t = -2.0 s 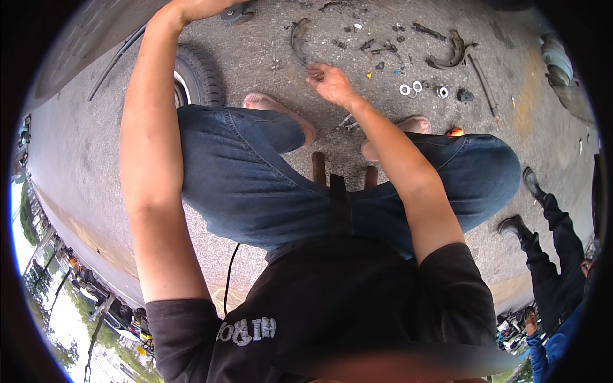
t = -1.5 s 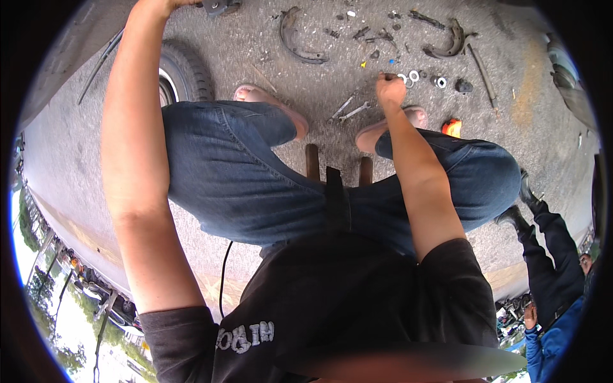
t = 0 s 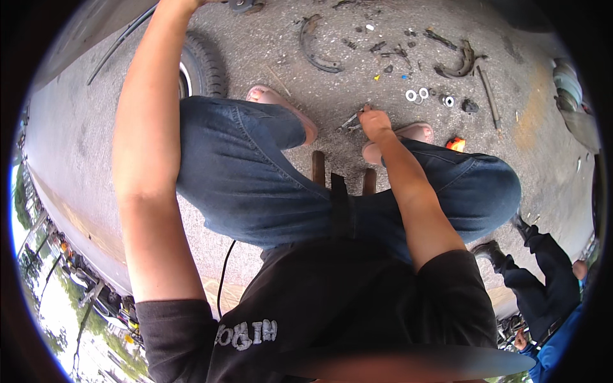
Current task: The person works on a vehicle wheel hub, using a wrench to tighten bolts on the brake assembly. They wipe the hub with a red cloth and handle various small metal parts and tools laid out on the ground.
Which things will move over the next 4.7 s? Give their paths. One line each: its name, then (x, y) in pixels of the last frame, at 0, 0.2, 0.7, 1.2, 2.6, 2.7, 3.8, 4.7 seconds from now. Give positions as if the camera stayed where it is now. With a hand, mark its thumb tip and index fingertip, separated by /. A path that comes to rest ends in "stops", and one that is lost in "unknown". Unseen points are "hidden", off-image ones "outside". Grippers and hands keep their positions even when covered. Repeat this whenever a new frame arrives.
shiny open-ended wrench: (357, 125) (355, 127) hidden hidden hidden hidden hidden (367, 135)
right hand: (365, 119)/(363, 118) (363, 122)/(360, 119) (360, 130)/(358, 127) (359, 124)/(358, 119) (366, 116)/(367, 113) (366, 116)/(367, 113) (367, 118)/(370, 115) (370, 114)/(376, 109)

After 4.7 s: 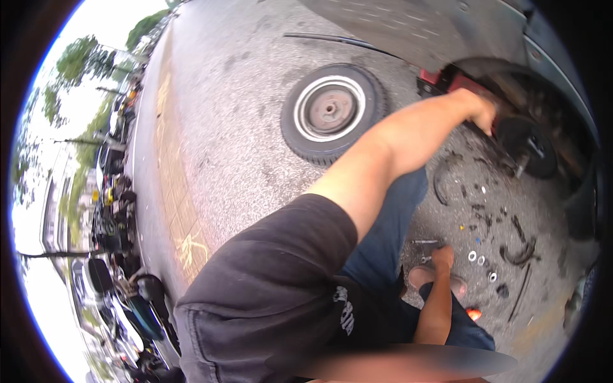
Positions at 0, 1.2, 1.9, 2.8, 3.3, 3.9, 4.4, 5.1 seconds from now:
red cloth: hidden hidden (427, 341) (485, 372) (477, 353) (467, 357) (483, 339) (482, 362)
left hand: (489, 137)/(475, 123) (481, 137)/(474, 126) (504, 194)/(502, 185) (476, 382)/(488, 371) (486, 348)/(491, 344) (476, 351)/(480, 353) (488, 333)/(493, 330) (487, 357)/(483, 358)
right hand: (436, 250)/(442, 250) (517, 271)/(517, 272) (419, 336)/(423, 355) (473, 375)/(484, 366) (458, 353)/(457, 350) (470, 375)/(474, 372) (460, 345)/(468, 342) (485, 373)/(490, 355)

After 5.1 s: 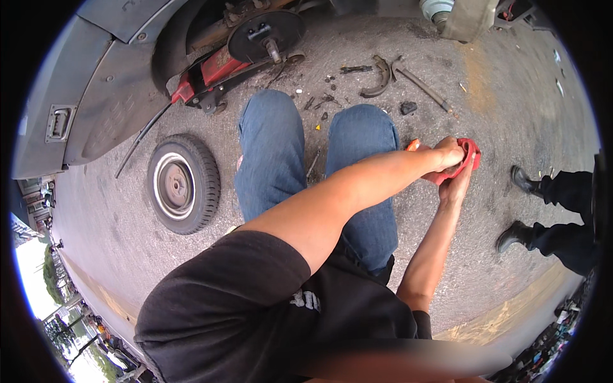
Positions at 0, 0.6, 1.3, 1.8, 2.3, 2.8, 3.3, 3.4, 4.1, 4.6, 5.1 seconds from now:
red cloth: (464, 157) (461, 144) (430, 221) hidden hidden hidden hidden hidden hidden hidden hidden
left hand: (461, 150)/(462, 154) (458, 144)/(458, 158) (315, 43)/(313, 44) (271, 113)/(262, 104) (266, 106)/(262, 97) (245, 110)/(239, 110) (244, 109)/(239, 108) (243, 108)/(238, 108) (245, 95)/(240, 94) (245, 95)/(240, 94) (252, 79)/(250, 64)
right hand: (476, 158)/(461, 145) (455, 145)/(459, 155) (413, 217)/(420, 230) (442, 185)/(448, 188) (382, 62)/(387, 59) (375, 60)/(376, 56) (392, 65)/(398, 65) (396, 67)/(400, 67) (402, 73)/(409, 73) stops

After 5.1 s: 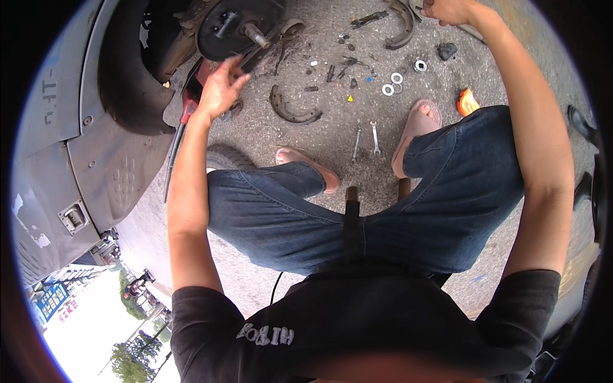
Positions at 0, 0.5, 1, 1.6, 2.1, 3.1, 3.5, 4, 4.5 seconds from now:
left hand: (248, 76)/(239, 60) (258, 87)/(250, 77) (251, 80)/(242, 71) (228, 53)/(212, 34) (227, 48)/(216, 35) (251, 80)/(249, 77) stops

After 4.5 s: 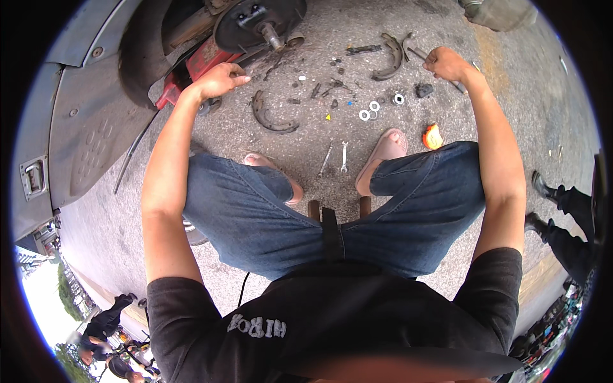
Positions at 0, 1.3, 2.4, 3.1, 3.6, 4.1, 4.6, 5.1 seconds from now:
left hand: (250, 79)/(245, 77) (251, 80)/(246, 79) (220, 39)/(204, 26) (216, 43)/(207, 26) (211, 46)/(203, 28) (214, 45)/(206, 27) (224, 41)/(210, 28) (232, 46)/(217, 39)
right hand: (425, 66)/(429, 66) (425, 67)/(430, 65) (416, 61)/(423, 59) (417, 61)/(420, 60) (421, 65)/(421, 62) (415, 65)/(420, 63) (417, 62)/(423, 59) (372, 42)/(379, 40)

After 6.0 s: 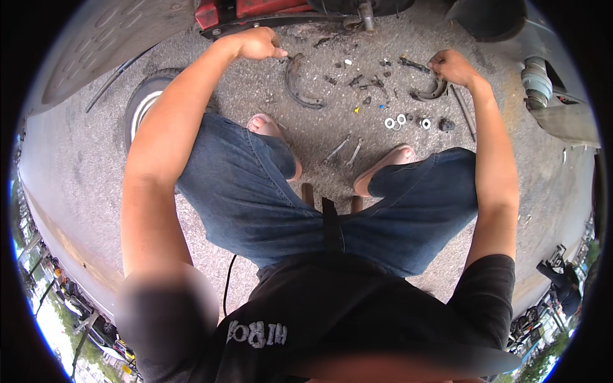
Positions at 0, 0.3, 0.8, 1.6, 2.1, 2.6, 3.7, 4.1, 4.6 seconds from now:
left hand: (285, 56)/(276, 48) (294, 50)/(281, 45) (296, 47)/(283, 44) (289, 47)/(275, 45) (287, 46)/(274, 45) (285, 44)/(273, 43) (343, 13)/(345, 14) (350, 9)/(350, 12) (354, 8)/(359, 13)
right hand: (427, 63)/(432, 63) (443, 75)/(447, 76) (449, 81)/(452, 84) (448, 81)/(451, 81) (450, 80)/(451, 80) (454, 80)/(455, 82) (458, 78)/(460, 78) (464, 83)/(464, 84) (458, 76)/(459, 76)

